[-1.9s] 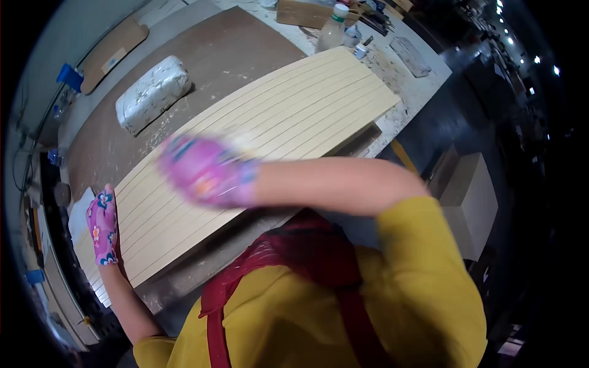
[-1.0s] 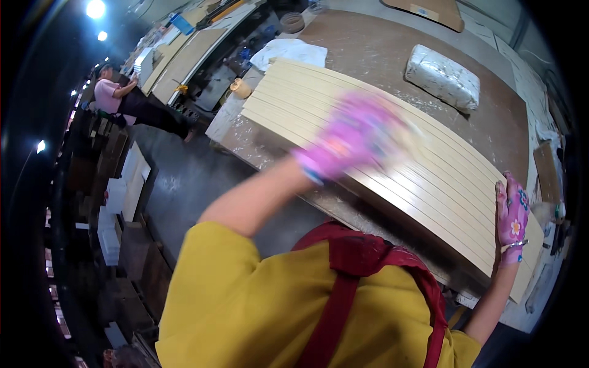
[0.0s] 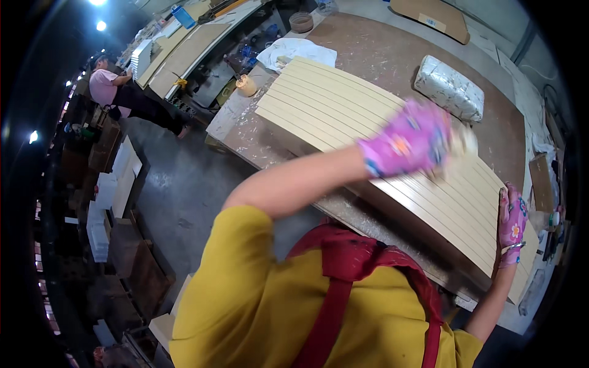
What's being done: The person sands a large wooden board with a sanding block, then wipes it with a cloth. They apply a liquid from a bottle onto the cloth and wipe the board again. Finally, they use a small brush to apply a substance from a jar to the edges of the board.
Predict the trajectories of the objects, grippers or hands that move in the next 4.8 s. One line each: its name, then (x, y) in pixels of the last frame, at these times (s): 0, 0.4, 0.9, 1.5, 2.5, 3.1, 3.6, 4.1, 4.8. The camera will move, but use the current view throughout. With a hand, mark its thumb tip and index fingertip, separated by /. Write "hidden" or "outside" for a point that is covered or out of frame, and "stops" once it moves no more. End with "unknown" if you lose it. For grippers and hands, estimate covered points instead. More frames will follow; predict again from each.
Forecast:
stack of light wooden boards: (405, 156) (405, 156) (405, 156) (405, 156) (469, 216) (422, 161) (391, 142) (404, 172) (389, 198)
crumpled cream cloth: (456, 145) (288, 36) (467, 169) (537, 262) (525, 272) hidden hidden hidden hidden
left hand: (439, 147)/(445, 133) (275, 50)/(275, 39) (473, 166)/(481, 147) (458, 148)/(453, 136) (460, 150)/(453, 140) (459, 161)/(445, 152) (462, 169)/(448, 164) (413, 214)/(424, 199) (330, 229)/(327, 228)
right hand: (504, 194)/(508, 186) (503, 196)/(508, 189) (460, 188)/(489, 151) (527, 276)/(534, 268) (527, 285)/(531, 278) (488, 130)/(486, 102) (458, 112)/(455, 80) (462, 176)/(448, 182) (456, 171)/(441, 175)

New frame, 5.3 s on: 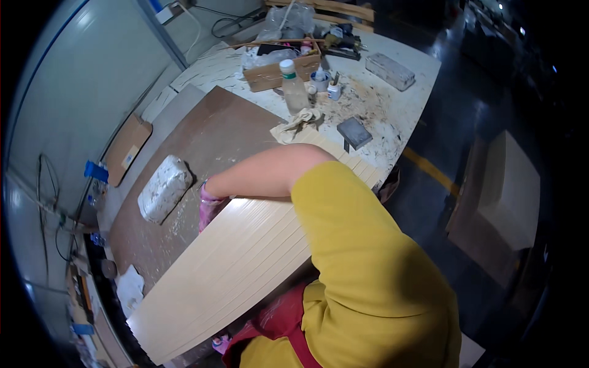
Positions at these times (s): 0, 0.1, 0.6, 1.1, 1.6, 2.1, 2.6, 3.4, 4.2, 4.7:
stack of light wooden boards: (258, 239) (254, 240) (226, 256) (213, 273) (224, 284) (224, 276) (243, 249) (290, 228) (317, 248) (312, 274)
left hand: (219, 329)/(220, 331) (213, 331)/(213, 333) (176, 350)/(179, 343) (127, 312)/(139, 308) (124, 329)/(129, 311) (115, 273)/(124, 259) (125, 204)/(139, 199) (238, 291)/(223, 281) (256, 291)/(229, 269) (241, 313)/(249, 285)
right hand: (179, 229)/(182, 225) (175, 227)/(177, 223) (202, 168)/(201, 161) (226, 171)/(226, 164) (303, 196)/(304, 189) (331, 229)/(332, 220) (357, 259)/(357, 250) (422, 210)/(414, 211) (377, 293)/(368, 289) (334, 331)/(326, 323)

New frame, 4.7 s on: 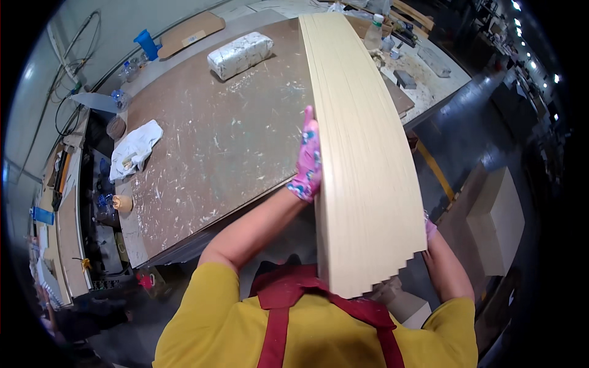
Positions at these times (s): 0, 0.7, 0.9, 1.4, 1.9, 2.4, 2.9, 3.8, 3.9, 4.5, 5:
stack of light wooden boards: (364, 147) (320, 130) (325, 126) (324, 97) (297, 124) (300, 141) (262, 108) (233, 107) (240, 98) (308, 65) (330, 68)
left hand: (318, 126)/(330, 110) (277, 107)/(280, 117) (286, 103)/(286, 125) (279, 101)/(285, 125) unknown
right hand: (388, 188)/(374, 189) (362, 182)/(355, 163) (369, 173)/(354, 164) (373, 32)/(368, 32) (358, 24)/(351, 26) (392, 52)/(386, 53) (286, 62)/(279, 54) (290, 46)/(293, 44) (288, 49)/(293, 46) (280, 50)/(291, 49) (352, 116)/(357, 126)

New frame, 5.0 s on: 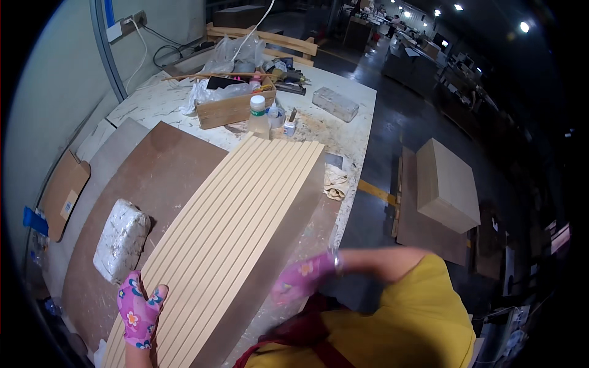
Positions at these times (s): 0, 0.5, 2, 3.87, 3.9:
stack of light wooden boards: (221, 248) (241, 264) (172, 294) (172, 256) (172, 256)
left hand: (166, 288)/(145, 277) (171, 313)/(155, 297) (188, 351)/(159, 334) (97, 366)/(101, 367) (97, 366)/(102, 367)
right hand: (278, 306)/(287, 303) (273, 310)/(264, 318) (174, 173)/(171, 162) (245, 132)/(245, 139) (247, 133)/(247, 140)

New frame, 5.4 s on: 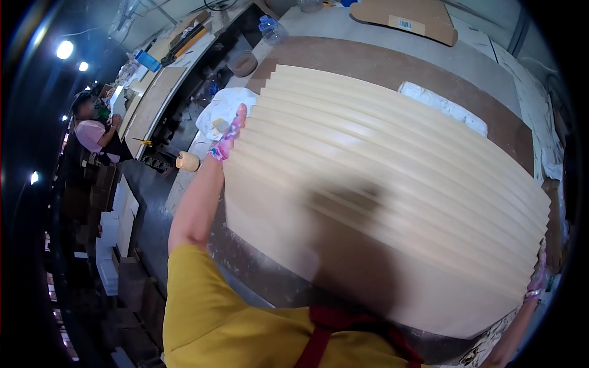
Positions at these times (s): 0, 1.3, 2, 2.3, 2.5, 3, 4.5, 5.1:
stack of light wooden boards: (377, 193) (411, 183) stops
dark gray sanding block: hidden (492, 336) (515, 299) (510, 289) (512, 305) (509, 277) (361, 147) (286, 148)
left hand: (245, 96)/(245, 95) (396, 270)/(415, 251) (390, 263)/(410, 247) (393, 266)/(412, 249) (395, 268)/(413, 250) (406, 271)/(426, 258) (357, 255)/(381, 246) (342, 253)/(361, 239)
right hand: (541, 245)/(544, 238) (494, 332)/(510, 325) (511, 301)/(521, 293) (505, 295)/(519, 286) (502, 302)/(521, 296) (495, 278)/(516, 270) (353, 167)/(363, 135) (282, 174)/(286, 144)

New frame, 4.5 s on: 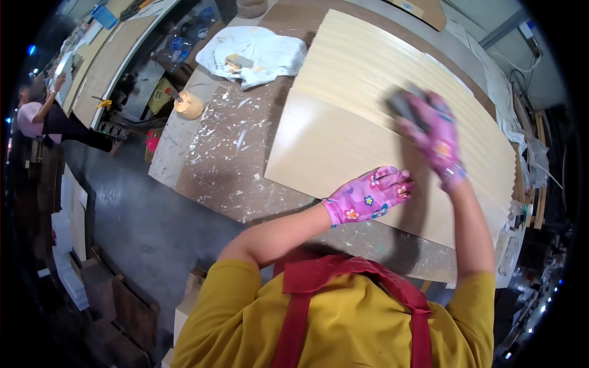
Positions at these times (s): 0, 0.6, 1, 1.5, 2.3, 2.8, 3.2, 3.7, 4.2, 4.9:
dark gray sanding block: (407, 106) (340, 97) (436, 157) (509, 221) (475, 157) (358, 80) (382, 67) (387, 73) (463, 104) (503, 180)
left hand: (387, 203)/(408, 193) (376, 202)/(392, 187) (372, 201)/(392, 188) (368, 197)/(382, 185) (316, 130)/(290, 101) (313, 126)/(297, 103) (320, 109)/(303, 83) (325, 110)/(313, 80) (312, 107)/(292, 65) (384, 124)/(384, 92)
right hand: (401, 122)/(405, 96) (334, 123)/(337, 93) (426, 174)/(439, 150) (503, 224)/(510, 218) (469, 168)/(468, 143) (357, 96)/(352, 73) (380, 86)/(376, 60) (376, 82)/(372, 62) (460, 113)/(464, 101) (498, 186)/(504, 178)

